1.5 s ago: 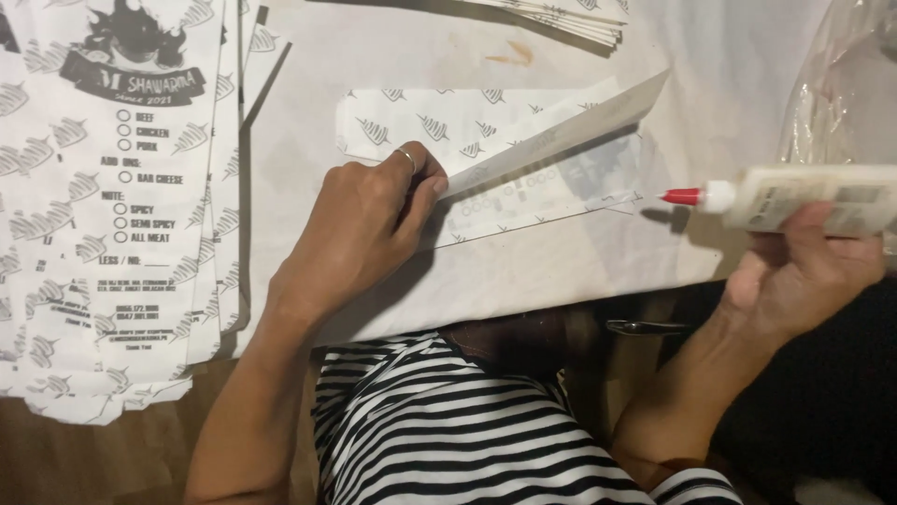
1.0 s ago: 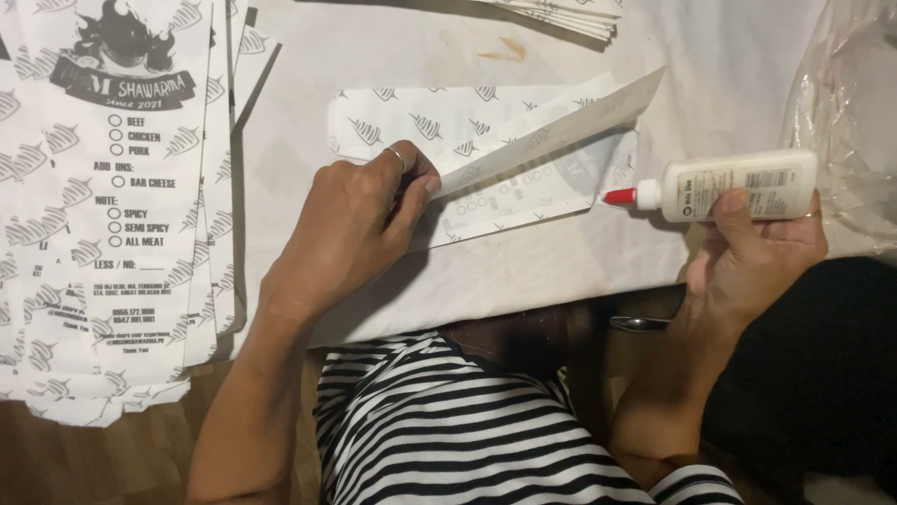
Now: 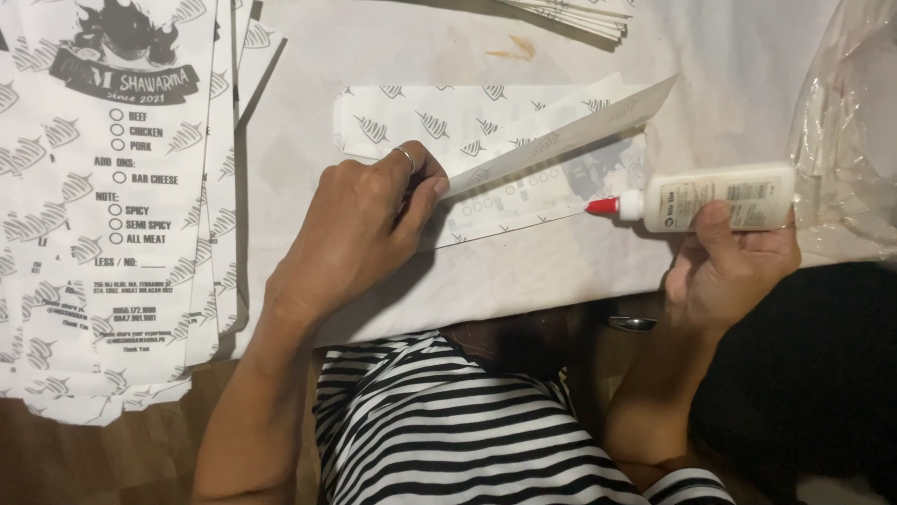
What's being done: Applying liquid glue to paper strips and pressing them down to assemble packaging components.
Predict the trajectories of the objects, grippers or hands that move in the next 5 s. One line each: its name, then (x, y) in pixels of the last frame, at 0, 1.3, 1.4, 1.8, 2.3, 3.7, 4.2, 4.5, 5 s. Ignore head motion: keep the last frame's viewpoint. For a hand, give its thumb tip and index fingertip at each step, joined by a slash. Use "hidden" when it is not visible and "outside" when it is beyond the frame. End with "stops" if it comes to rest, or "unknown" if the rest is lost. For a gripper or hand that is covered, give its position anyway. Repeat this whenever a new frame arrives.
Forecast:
white glue bottle with red nozzle: (708, 199) (745, 194) (735, 204) (743, 198) stops
printed paper shawarma sleeve: (498, 178) (461, 200) (466, 198) (469, 199) (468, 197) (469, 193) (463, 202) (476, 194) (475, 229)
left hand: (434, 180)/(421, 193) (411, 231)/(405, 240) (409, 249)/(410, 246) (419, 254)/(417, 245) (418, 254)/(421, 245) (525, 209)/(494, 140) (443, 315)/(299, 233) (481, 329)/(431, 220) (449, 331)/(417, 279)
right hand: (709, 197)/(754, 173) (763, 174)/(800, 150) (768, 184)/(816, 161) (570, 219)/(573, 215) (573, 216)/(575, 215) (496, 228)/(517, 119) (495, 275)/(549, 127) (515, 333)/(546, 211) (651, 231)/(661, 196)

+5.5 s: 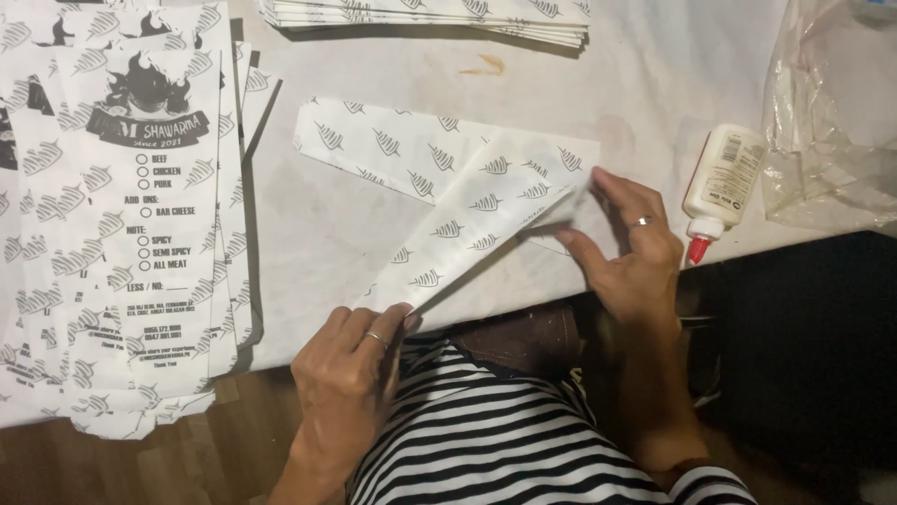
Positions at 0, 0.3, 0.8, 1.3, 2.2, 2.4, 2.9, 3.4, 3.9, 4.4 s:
dark brown cloth pad: (519, 341) (519, 341) (519, 341) (489, 339) (480, 244) (540, 199) (528, 228) (549, 262) (499, 268) (611, 296)
printed paper shawarma sleeve: (462, 231) (456, 236) (442, 233) (439, 235) (428, 252) (437, 242) (439, 240) (336, 190) (433, 142) (436, 134)
left hand: (413, 317)/(403, 307) (405, 313)/(396, 302) (383, 303)/(372, 295) (384, 301)/(381, 263) (382, 302)/(398, 257) (385, 298)/(397, 257) (385, 301)/(401, 253) (288, 285)/(275, 249) (441, 238)/(472, 192) (412, 227)/(472, 184)
right hand: (559, 234)/(602, 174) (576, 227)/(613, 177) (644, 223)/(616, 266) (495, 362)/(492, 322) (468, 218)/(463, 179) (522, 153)/(527, 124) (515, 188)/(513, 162) (531, 238)/(545, 201) (496, 253)/(492, 225) (632, 253)/(644, 225)

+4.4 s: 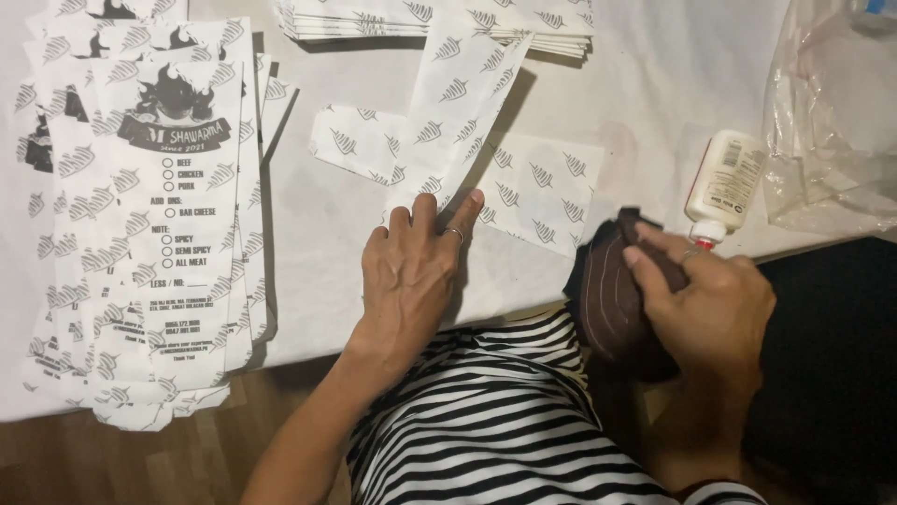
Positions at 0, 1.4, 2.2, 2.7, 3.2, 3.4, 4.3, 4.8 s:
white glue bottle with red nozzle: (725, 185) (725, 185) (722, 183) (747, 171) (751, 180) (764, 193) (652, 180) (761, 168)
dark brown cloth pad: (617, 297) (515, 337) stops
printed paper shawarma sleeve: (446, 140) (184, 226) (184, 226) (206, 212) (158, 205) (115, 212) stops
printed paper shawarma sleeve: (507, 175) (470, 176) (488, 169) (483, 168) (483, 168) (483, 168) (494, 164) (496, 161)
left hand: (423, 229)/(481, 187) (417, 203)/(423, 152) (415, 213)/(399, 188) (180, 201)/(178, 203) (59, 152)/(53, 102) (153, 121)/(158, 109) (436, 188)/(418, 188) (424, 174)/(414, 181)
right hand: (637, 255)/(648, 227) (540, 257)/(544, 235) (737, 182)/(746, 208) (774, 166)/(756, 146) (785, 176)/(781, 153) (802, 191)/(801, 159) (644, 186)/(698, 172) (747, 160)/(807, 172)

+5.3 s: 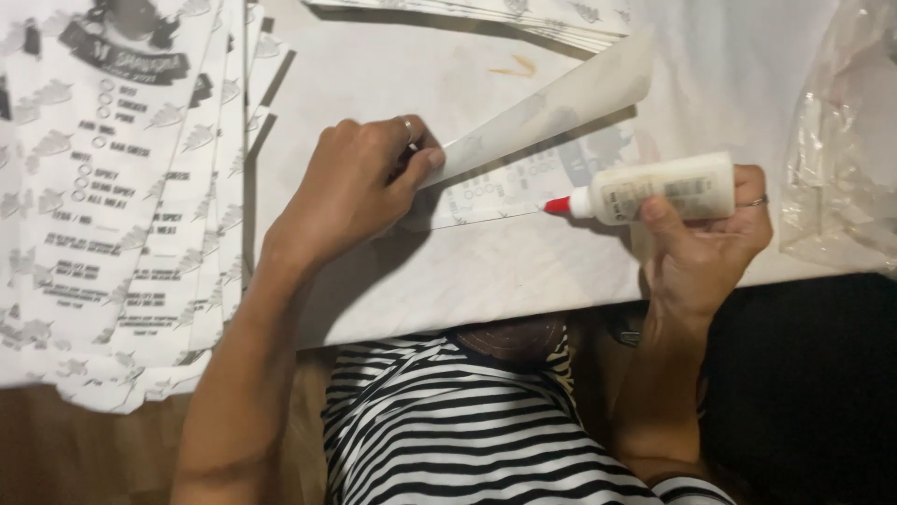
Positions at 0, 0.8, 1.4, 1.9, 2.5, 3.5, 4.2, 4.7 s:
white glue bottle with red nozzle: (653, 191) (604, 176) (749, 206) (749, 206) (749, 206) (749, 206) (749, 206) (803, 289)
printed paper shawarma sleeve: (498, 161) (502, 160) (511, 170) (514, 161) (510, 161) (433, 272) (185, 201) (185, 201)
printed paper shawarma sleeve: outside outside outside outside outside outside (504, 209) (528, 216)
left hand: (433, 152)/(427, 171) (439, 167)/(437, 177) (484, 245)/(497, 198) (451, 267)/(414, 185) (518, 269)/(492, 161) (370, 338)/(368, 315) (374, 245)/(366, 229) (468, 260)/(462, 220)
right hand: (648, 194)/(702, 185) (620, 180)/(665, 144) (595, 225)/(624, 175) (605, 208)/(682, 147) (571, 183)/(639, 80) (599, 168)/(600, 128) (637, 268)/(616, 212) (778, 279)/(810, 264)

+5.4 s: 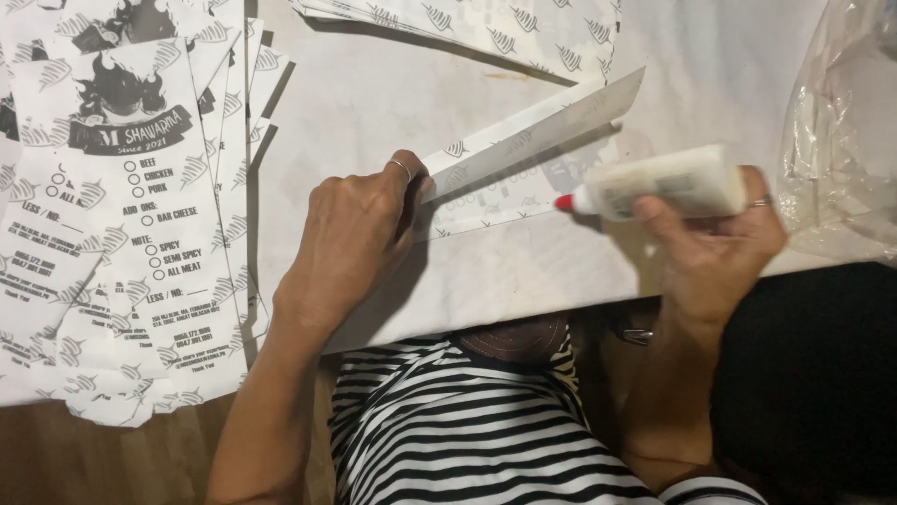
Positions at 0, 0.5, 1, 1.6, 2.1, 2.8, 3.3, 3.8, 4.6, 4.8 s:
white glue bottle with red nozzle: (659, 185) (730, 176) (505, 211) (719, 197) (742, 219) (742, 219) (742, 219) (742, 219) (741, 215) (776, 195)
printed paper shawarma sleeve: (491, 175) (491, 171) (481, 169) (484, 177) (495, 175) (495, 217) (499, 219) (379, 223) (281, 192) (281, 192)
printed paper shawarma sleeve: (484, 21) (484, 21) (484, 21) (484, 21) (484, 21) (484, 21) (484, 21) (456, 8) (508, 167) (518, 170)
left hand: (425, 181)/(404, 192) (417, 171)/(406, 180) (402, 159)/(399, 174) (432, 211)/(423, 201) (479, 260)/(483, 200) (474, 322)/(464, 231) (494, 324)/(428, 212) (301, 284)/(269, 234) (457, 218)/(461, 166) (444, 219)/(458, 190)
right hand: (648, 187)/(683, 180) (710, 177)/(760, 173) (500, 225)/(534, 197) (732, 181)/(771, 165) (508, 277)/(523, 203) (460, 303)/(466, 212) (551, 193)/(596, 115) (568, 91)/(542, 39) (744, 219)/(792, 185) (778, 206)/(793, 186)

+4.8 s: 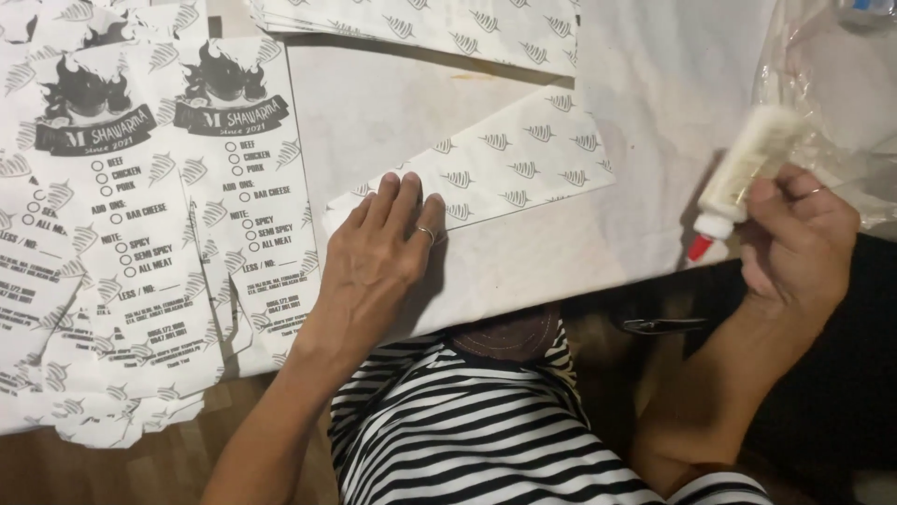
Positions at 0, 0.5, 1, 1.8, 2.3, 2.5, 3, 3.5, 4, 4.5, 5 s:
white glue bottle with red nozzle: (744, 175) (677, 155) (742, 154) (555, 224) (433, 252) (401, 254) (598, 167) (697, 182) stops
printed paper shawarma sleeve: (484, 168) (488, 169) (482, 166) (434, 183) (419, 178) (424, 176) (425, 193) (453, 182) (455, 175) (458, 173) (464, 206)
left hand: (419, 222)/(430, 192) (410, 201)/(394, 202) (411, 190)/(396, 194) (388, 161)/(391, 191) (383, 159)/(389, 178) (384, 156)/(391, 174) (391, 165)/(386, 196) (402, 236)/(440, 197) (409, 240)/(437, 200) (458, 297)/(448, 217) (445, 310)/(441, 233)
right hand: (749, 186)/(763, 165) (676, 161)/(713, 157) (734, 155)/(789, 152) (560, 235)/(600, 202) (437, 255)/(474, 221) (405, 259)/(433, 224) (627, 183)/(634, 161) (712, 166)/(734, 141) (480, 258)/(472, 210) (589, 195)/(621, 142) (552, 191)/(561, 117)

